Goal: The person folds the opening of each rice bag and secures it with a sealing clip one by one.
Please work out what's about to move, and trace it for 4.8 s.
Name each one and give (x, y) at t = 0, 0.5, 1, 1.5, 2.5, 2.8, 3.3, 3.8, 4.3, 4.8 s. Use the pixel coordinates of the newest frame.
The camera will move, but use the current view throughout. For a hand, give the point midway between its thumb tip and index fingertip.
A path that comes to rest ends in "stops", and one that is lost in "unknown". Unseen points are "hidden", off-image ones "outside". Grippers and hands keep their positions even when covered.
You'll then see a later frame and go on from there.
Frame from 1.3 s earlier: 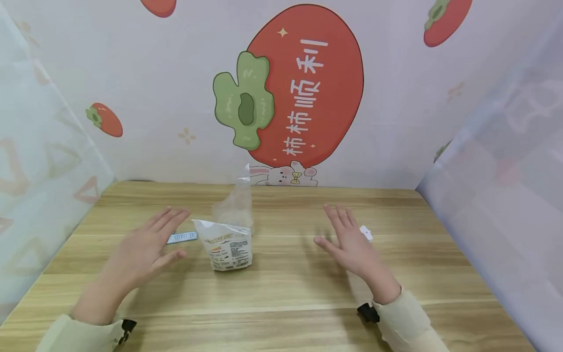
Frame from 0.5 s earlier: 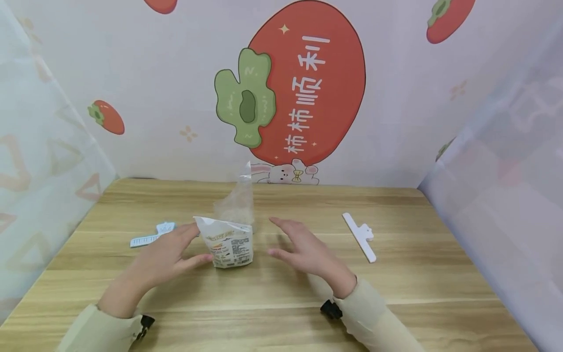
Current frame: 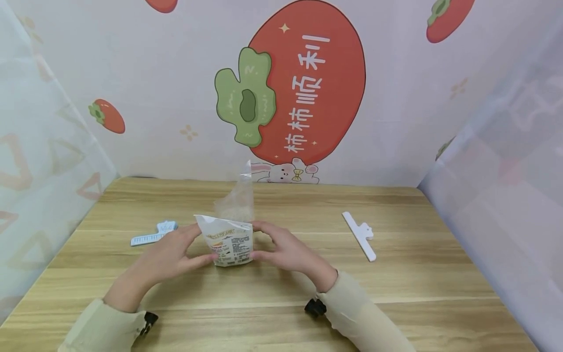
white printed rice bag: (229, 242) (229, 241) (230, 241) (238, 244) (261, 253) (270, 259) (285, 266) stops
left hand: (217, 244) (217, 245) (217, 247) (226, 250) (250, 259) (258, 263) (270, 272) (279, 267) (277, 256) (276, 251)
right hand: (246, 240) (240, 246) (242, 246) (250, 249) (274, 261) (283, 266) (295, 272) (297, 264) (293, 254) (292, 250)

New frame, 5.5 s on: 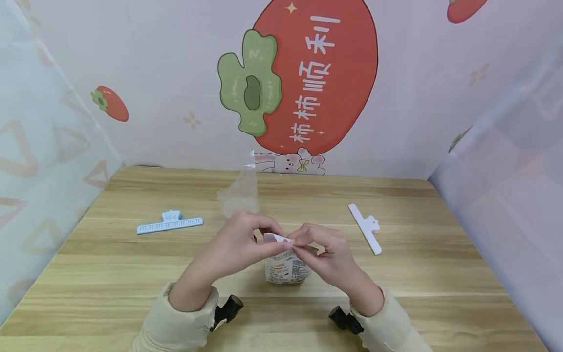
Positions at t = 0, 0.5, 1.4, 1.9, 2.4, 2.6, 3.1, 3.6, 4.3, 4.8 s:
left hand: (289, 248) (290, 248) (292, 243) (292, 243) (290, 241) (289, 239) (289, 237) (289, 237) (294, 238) (297, 241)
right hand: (293, 250) (292, 251) (302, 248) (304, 251) (308, 249) (308, 249) (310, 250) (296, 242) stops

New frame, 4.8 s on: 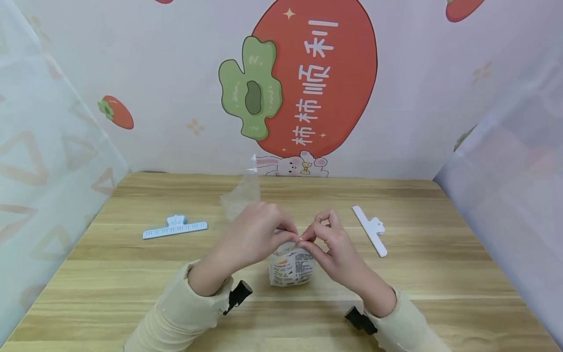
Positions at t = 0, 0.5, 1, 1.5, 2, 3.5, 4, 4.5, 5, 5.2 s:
left hand: (299, 243) (292, 243) (285, 238) (281, 232) (280, 232) (283, 239) stops
right hand: (301, 247) (303, 253) (303, 251) (291, 238) (300, 245) (307, 246) (334, 218) (362, 203) (375, 209) (376, 213)

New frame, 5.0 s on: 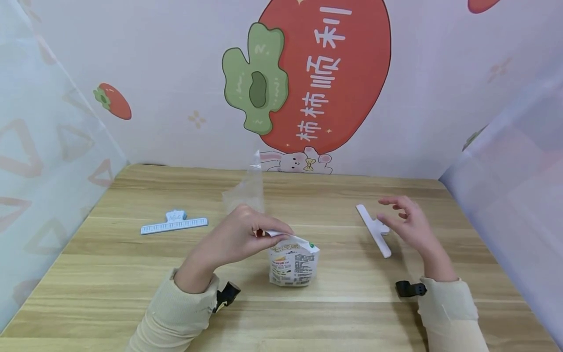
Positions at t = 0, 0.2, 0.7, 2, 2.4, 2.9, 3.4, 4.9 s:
white sealing clip: (375, 230) (375, 230) (374, 230) (376, 230) (376, 230) (375, 228) (367, 224) (340, 242)
right hand: (381, 209) (382, 213) (381, 219) (379, 222) (378, 221) (375, 213) (370, 216) (345, 240)

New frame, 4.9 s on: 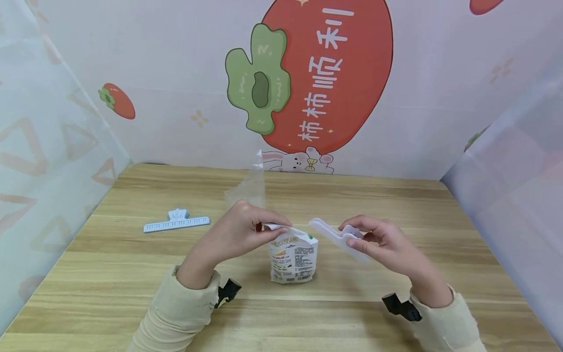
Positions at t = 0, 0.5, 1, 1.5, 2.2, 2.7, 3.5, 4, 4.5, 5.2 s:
white sealing clip: (341, 240) (340, 243) (339, 249) (337, 251) (331, 247) (322, 244) (317, 243) (313, 241) (308, 241) (298, 235)
right hand: (346, 239) (345, 242) (344, 246) (341, 247) (333, 243) (328, 240) (322, 239) (317, 238) (311, 236) (304, 233)

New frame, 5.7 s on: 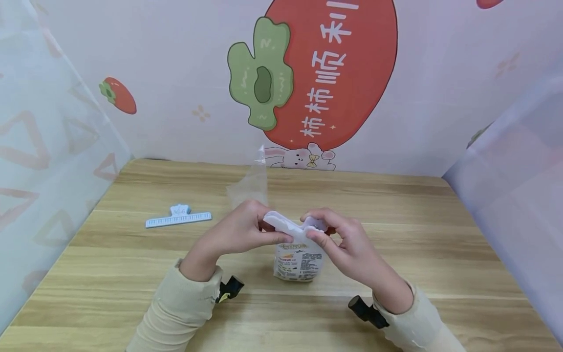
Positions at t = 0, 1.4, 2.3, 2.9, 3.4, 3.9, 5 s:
white printed rice bag: (297, 257) (299, 258) (299, 258) (301, 255) (309, 249) (317, 239) (330, 215)
white sealing clip: (298, 230) (301, 235) (301, 238) (304, 231) (313, 225) (323, 214) (337, 189)
left hand: (289, 241) (282, 252) (283, 263) (287, 258) (293, 251) (303, 240) (317, 217)
right hand: (304, 229) (324, 252) (315, 266) (319, 264) (326, 257) (335, 248) (347, 221)

